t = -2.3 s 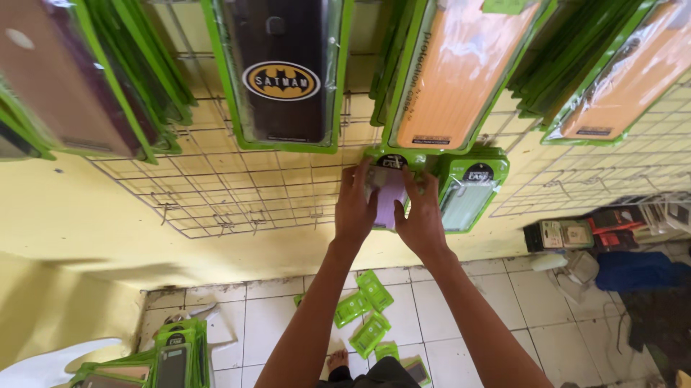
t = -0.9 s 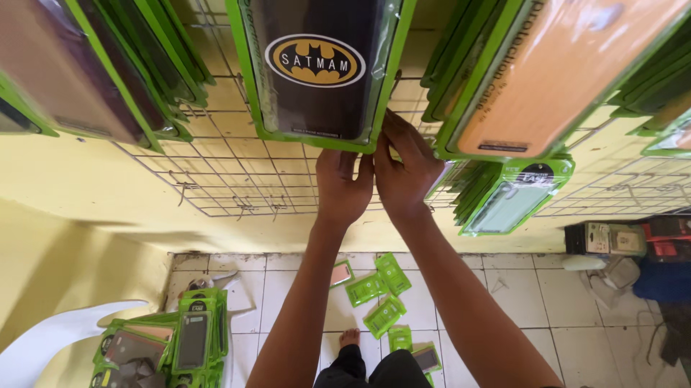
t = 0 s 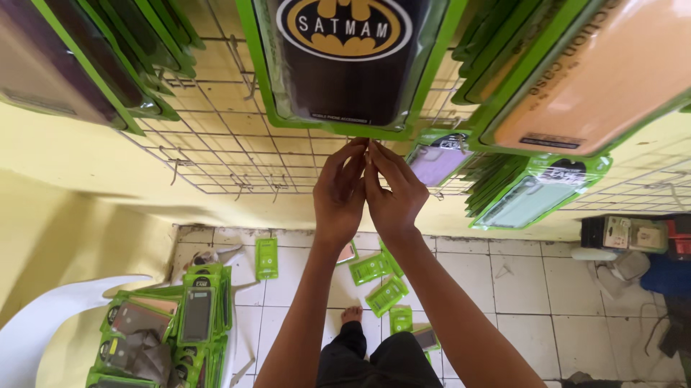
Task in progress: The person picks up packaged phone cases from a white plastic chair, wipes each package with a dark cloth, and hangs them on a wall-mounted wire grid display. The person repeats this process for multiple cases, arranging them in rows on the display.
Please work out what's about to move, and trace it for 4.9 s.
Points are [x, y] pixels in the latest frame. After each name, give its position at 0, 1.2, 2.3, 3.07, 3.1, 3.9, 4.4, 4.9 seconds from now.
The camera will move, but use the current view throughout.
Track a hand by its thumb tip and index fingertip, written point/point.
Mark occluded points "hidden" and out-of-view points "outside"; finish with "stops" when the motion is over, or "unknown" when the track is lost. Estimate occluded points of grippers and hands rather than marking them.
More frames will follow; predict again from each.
left hand: [364, 183]/[358, 146] [277, 160]/[249, 113] [255, 144]/[244, 89] [258, 171]/[254, 123] [257, 170]/[252, 124] [194, 114]/[174, 62] [196, 114]/[167, 61] [194, 139]/[160, 84]
right hand: [370, 158]/[372, 145] [296, 123]/[303, 89] [263, 89]/[255, 68] [271, 133]/[270, 117] [272, 135]/[271, 118] [210, 80]/[221, 96] [210, 72]/[202, 73] [194, 85]/[185, 75]

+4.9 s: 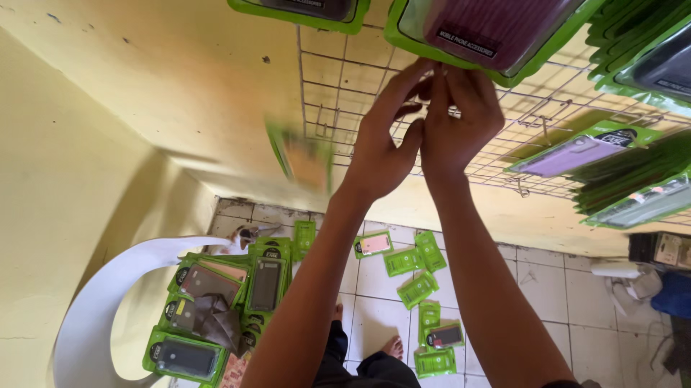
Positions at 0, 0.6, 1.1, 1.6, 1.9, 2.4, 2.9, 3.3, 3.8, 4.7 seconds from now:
pink patterned phone case in green package: [236, 369] [236, 369] [236, 369] [236, 369] [236, 369] [236, 369] [236, 369] [236, 369] [246, 354] hidden
dark brown cloth: [217, 320] [217, 320] [217, 320] [217, 320] [217, 320] [217, 320] [217, 320] [217, 320] [217, 320] [294, 336]
left hand: [418, 127]/[425, 67] [392, 135]/[401, 77] [384, 151]/[390, 91] [382, 153]/[387, 92] [383, 150]/[391, 91] [387, 156]/[397, 96] [381, 157]/[380, 100] [292, 260]/[277, 232] [240, 371]/[222, 358] [257, 386]/[247, 361]
right hand: [441, 72]/[442, 61] [415, 85]/[413, 64] [401, 104]/[398, 85] [399, 106]/[397, 87] [404, 104]/[402, 84] [411, 108]/[409, 85] [392, 107]/[390, 84] [346, 225]/[345, 213] [247, 326]/[249, 307] [313, 319]/[310, 308]

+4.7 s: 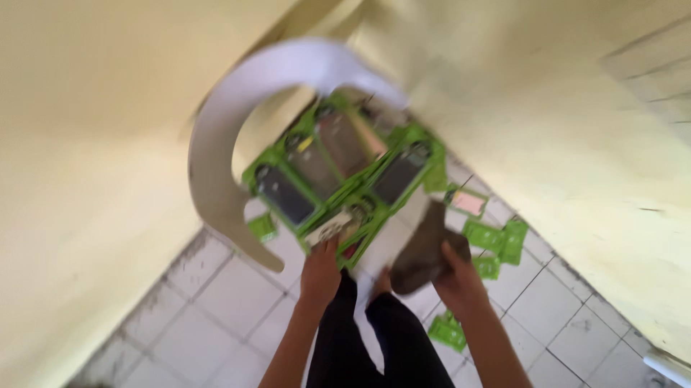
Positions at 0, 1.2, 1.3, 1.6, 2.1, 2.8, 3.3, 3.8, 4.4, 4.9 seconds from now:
pink patterned phone case in green package: hidden outside outside outside outside [327, 338] [331, 278] [328, 257] outside outside
dark brown cloth: [429, 250] outside outside outside outside [452, 321] [389, 219] [345, 152] stops
left hand: [331, 264]/[333, 234] outside outside outside outside [267, 351]/[306, 300] [295, 254]/[325, 247] [297, 235]/[317, 236] outside/[685, 328] outside
right hand: [449, 246]/[443, 232] outside outside outside outside [468, 323]/[465, 308] [396, 214]/[391, 214] [391, 191]/[388, 184] outside outside

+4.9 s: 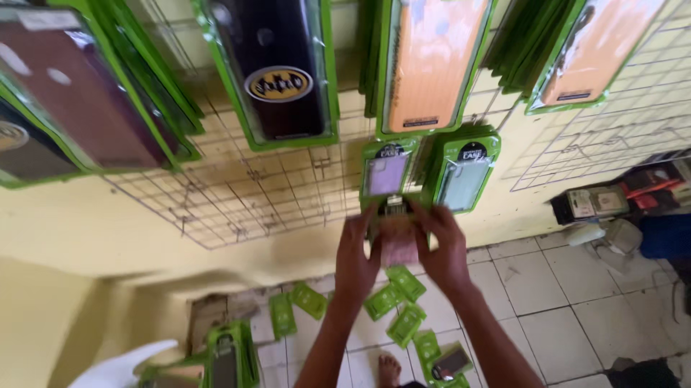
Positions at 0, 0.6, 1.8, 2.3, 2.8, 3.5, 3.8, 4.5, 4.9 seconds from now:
pink patterned phone case in green package: [396, 234] [384, 190] [356, 173] stops
black phone case in green package: outside outside outside outside outside outside outside outside [216, 375]
left hand: [382, 238]/[375, 202] [372, 189]/[366, 156] outside outside outside outside outside outside outside
right hand: [418, 226]/[413, 201] [397, 188]/[397, 153] [232, 363]/[220, 350] outside outside outside outside/[121, 383] outside [276, 375]/[268, 366]

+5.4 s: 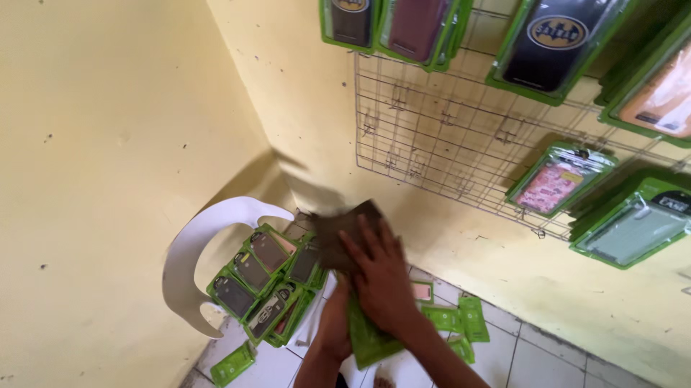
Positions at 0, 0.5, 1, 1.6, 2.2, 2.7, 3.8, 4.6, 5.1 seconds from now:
black phone case in green package: [365, 302] [261, 274] [270, 309] [257, 309] [268, 303] [375, 256] [548, 215] [547, 201] [547, 201]
dark brown cloth: [345, 235] [318, 294] [230, 265] [216, 268] [287, 245] [276, 241] stops
left hand: [340, 280]/[362, 265] [227, 266]/[248, 255] [239, 292]/[255, 281] [218, 289]/[236, 281] [233, 281]/[250, 280] [370, 256]/[370, 221] [565, 172]/[580, 156] [518, 210]/[528, 178] [288, 262]/[284, 253]
right hand: [356, 271]/[349, 239] [328, 310]/[321, 295] [248, 274]/[235, 259] [237, 275]/[226, 265] [309, 246]/[314, 245] [379, 229]/[382, 240] [598, 193]/[607, 170] [545, 226]/[578, 206] [336, 253]/[338, 241]

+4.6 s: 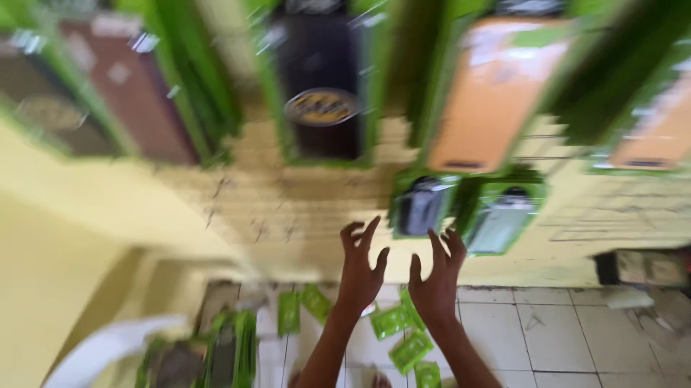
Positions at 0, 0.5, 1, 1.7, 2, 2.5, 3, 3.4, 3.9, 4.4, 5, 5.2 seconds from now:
dark brown cloth: [178, 363] [178, 363] [172, 376] [185, 378] outside [257, 353] outside outside outside outside outside outside
left hand: [385, 250]/[377, 217] outside outside outside outside outside outside/[206, 387] outside/[228, 365] outside/[238, 382] outside/[301, 386] outside outside
right hand: [414, 257]/[430, 229] [235, 374]/[231, 358] [177, 382]/[172, 354] [181, 373]/[181, 357] [216, 382]/[222, 362] [259, 347]/[258, 348] outside outside outside outside outside outside

